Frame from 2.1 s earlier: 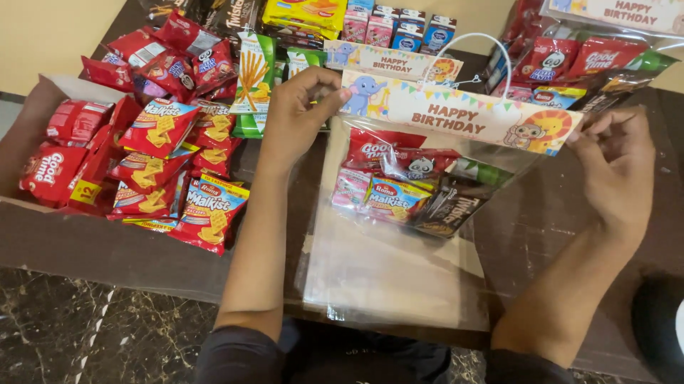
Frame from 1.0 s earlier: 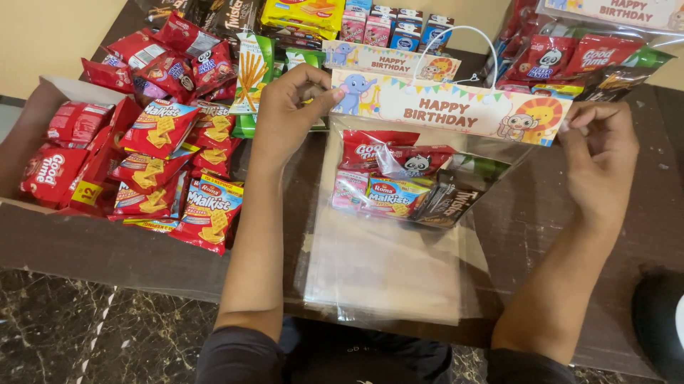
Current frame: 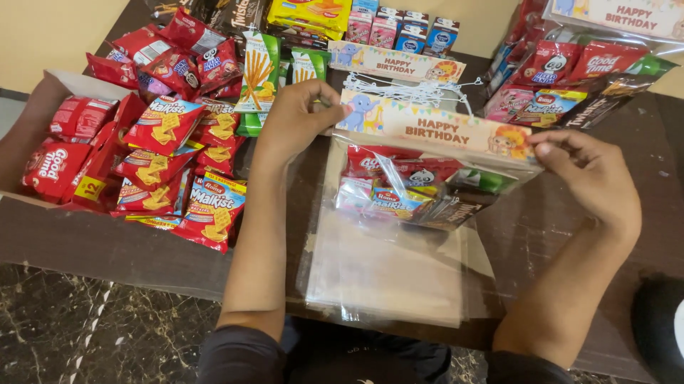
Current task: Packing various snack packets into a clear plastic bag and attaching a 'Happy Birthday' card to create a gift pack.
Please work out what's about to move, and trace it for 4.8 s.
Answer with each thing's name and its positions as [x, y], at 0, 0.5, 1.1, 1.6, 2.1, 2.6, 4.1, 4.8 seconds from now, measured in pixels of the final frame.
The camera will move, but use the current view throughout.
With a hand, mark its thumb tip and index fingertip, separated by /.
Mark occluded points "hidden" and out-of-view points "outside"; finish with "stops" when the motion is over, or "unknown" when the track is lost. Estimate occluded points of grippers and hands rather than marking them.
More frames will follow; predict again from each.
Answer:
left hand: [349, 107]/[339, 112] [351, 121]/[342, 124] [356, 100]/[345, 103] [353, 104]/[344, 108] [354, 106]/[341, 109] [354, 103]/[340, 108] [355, 127]/[343, 126] [357, 115]/[342, 117]
right hand: [539, 148]/[530, 142] [518, 182]/[517, 168] [535, 153]/[550, 135] [552, 146]/[555, 130] [559, 148]/[558, 135] [562, 139]/[555, 136] [512, 74]/[583, 64] [536, 106]/[537, 113]

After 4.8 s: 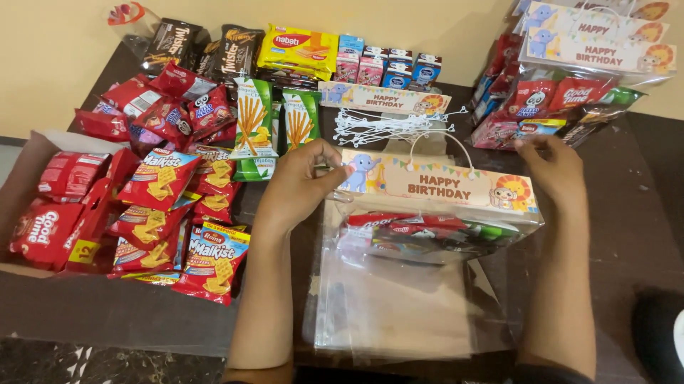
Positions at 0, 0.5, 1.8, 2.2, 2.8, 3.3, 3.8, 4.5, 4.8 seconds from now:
clear snack gift bag with Happy Birthday header: [430, 221] [432, 214] [429, 203] stops
left hand: [350, 168]/[336, 170] [349, 158]/[338, 163] [349, 149]/[338, 150] [347, 152]/[338, 151] [347, 149]/[336, 149] [346, 151]/[337, 148] [347, 152]/[339, 150] [350, 153]/[341, 150] [352, 145]/[340, 152]
right hand: [520, 142]/[521, 147] [555, 185]/[549, 183] [554, 163]/[557, 161] [559, 168]/[558, 166] [554, 168]/[559, 162] [560, 169]/[552, 165] [545, 166]/[557, 164] [538, 167]/[555, 162] [536, 169]/[555, 161]

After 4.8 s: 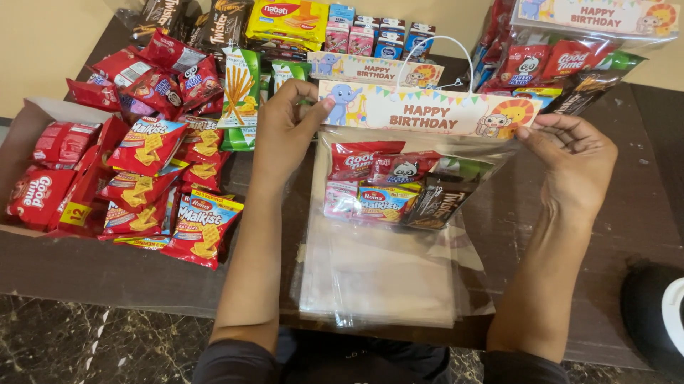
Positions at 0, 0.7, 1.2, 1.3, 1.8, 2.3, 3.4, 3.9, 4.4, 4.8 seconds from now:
left hand: [329, 101]/[318, 109] [330, 101]/[318, 104] [329, 101]/[316, 105] [330, 102]/[316, 106] [327, 103]/[314, 103] [326, 103]/[312, 105] [323, 103]/[309, 106] [325, 103]/[309, 105] [326, 120]/[315, 101] [320, 116]/[305, 107]
right hand: [518, 128]/[538, 119] [516, 137]/[555, 129] [517, 139]/[547, 131] [516, 138]/[544, 123] [521, 139]/[540, 125] [519, 135]/[539, 122] [536, 124]/[531, 127] [541, 129]/[535, 128] [506, 148]/[515, 129] [508, 133]/[526, 130]

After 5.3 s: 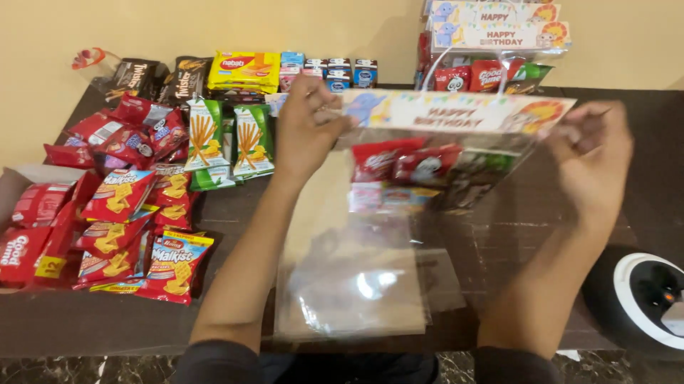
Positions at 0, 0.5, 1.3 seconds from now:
clear snack gift bag with Happy Birthday header: [438, 156] [511, 108] [509, 87]
left hand: [354, 121]/[326, 98] [456, 78]/[440, 60] [459, 54]/[447, 44]
right hand: [544, 130]/[576, 117] [613, 88]/[636, 78] [590, 61]/[598, 52]

